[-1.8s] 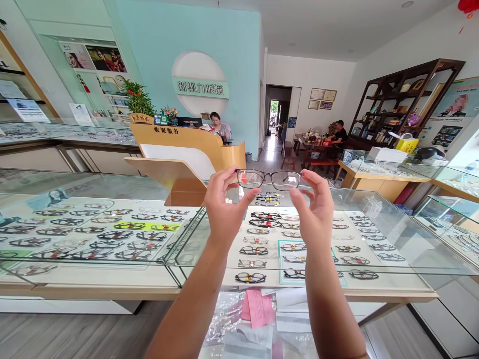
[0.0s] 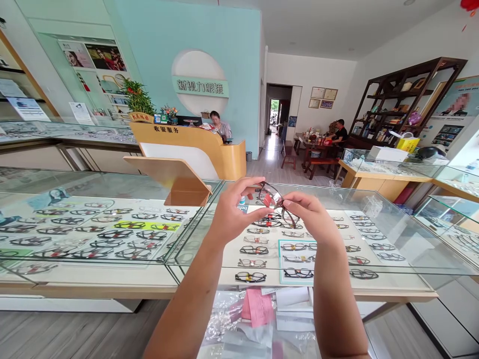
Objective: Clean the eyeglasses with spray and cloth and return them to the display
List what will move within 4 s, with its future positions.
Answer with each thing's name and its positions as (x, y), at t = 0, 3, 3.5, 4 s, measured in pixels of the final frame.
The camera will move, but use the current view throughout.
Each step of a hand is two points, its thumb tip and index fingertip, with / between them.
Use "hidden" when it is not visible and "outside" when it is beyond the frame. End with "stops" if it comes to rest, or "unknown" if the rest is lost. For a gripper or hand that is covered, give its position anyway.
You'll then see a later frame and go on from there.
dark-framed eyeglasses: (275, 202) (270, 203) (271, 197) (269, 218)
left hand: (273, 210)/(264, 181) (268, 202)/(267, 200) (267, 198)/(267, 199) (266, 214)/(264, 215)

